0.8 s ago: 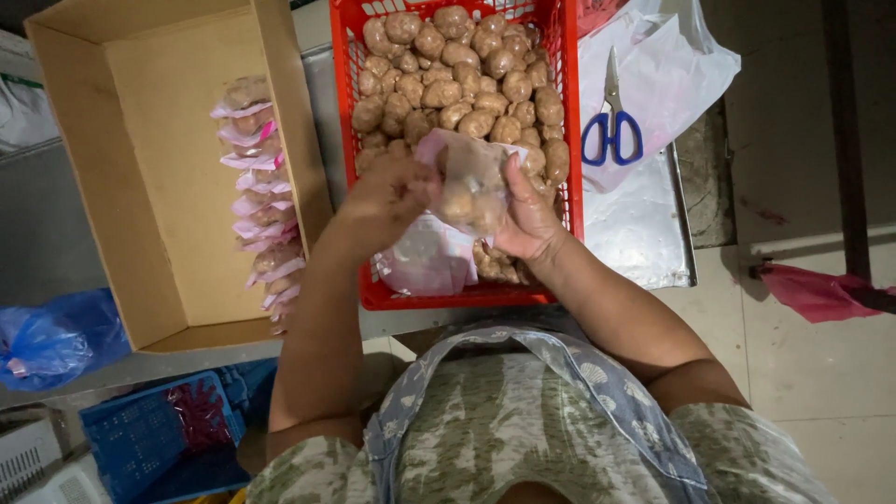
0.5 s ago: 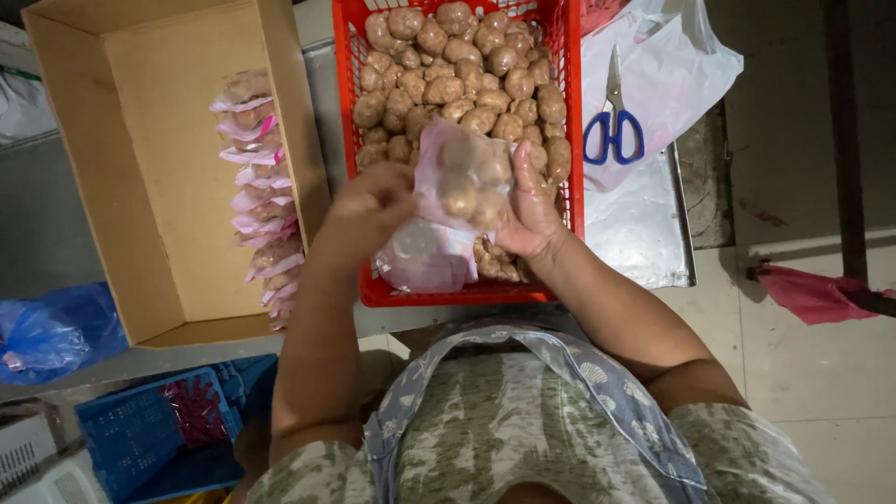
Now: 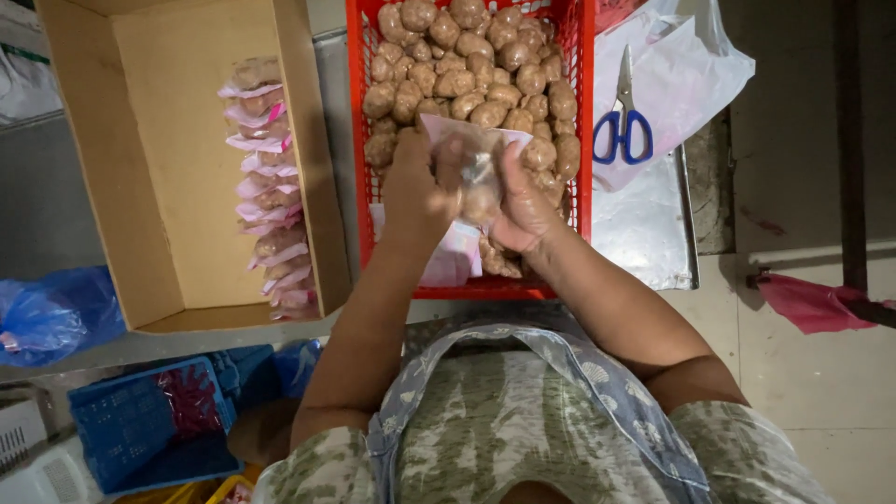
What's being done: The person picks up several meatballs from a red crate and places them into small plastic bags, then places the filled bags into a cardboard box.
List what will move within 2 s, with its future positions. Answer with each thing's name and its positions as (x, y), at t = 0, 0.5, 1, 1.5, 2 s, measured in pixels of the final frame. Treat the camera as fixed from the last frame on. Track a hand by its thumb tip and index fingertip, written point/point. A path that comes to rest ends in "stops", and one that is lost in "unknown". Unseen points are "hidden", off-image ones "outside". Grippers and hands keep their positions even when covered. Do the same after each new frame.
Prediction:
small plastic bag of meatballs: (475, 171) (478, 178) (479, 161) (480, 168) (403, 145)
left hand: (457, 149)/(441, 157) (450, 158)/(443, 159) (456, 192)/(437, 196) (469, 144)/(445, 134) (365, 129)/(363, 143)
right hand: (510, 146)/(464, 146) (478, 157)/(475, 156) (513, 133)/(479, 136) (501, 152)/(473, 142) (452, 146)/(472, 88)

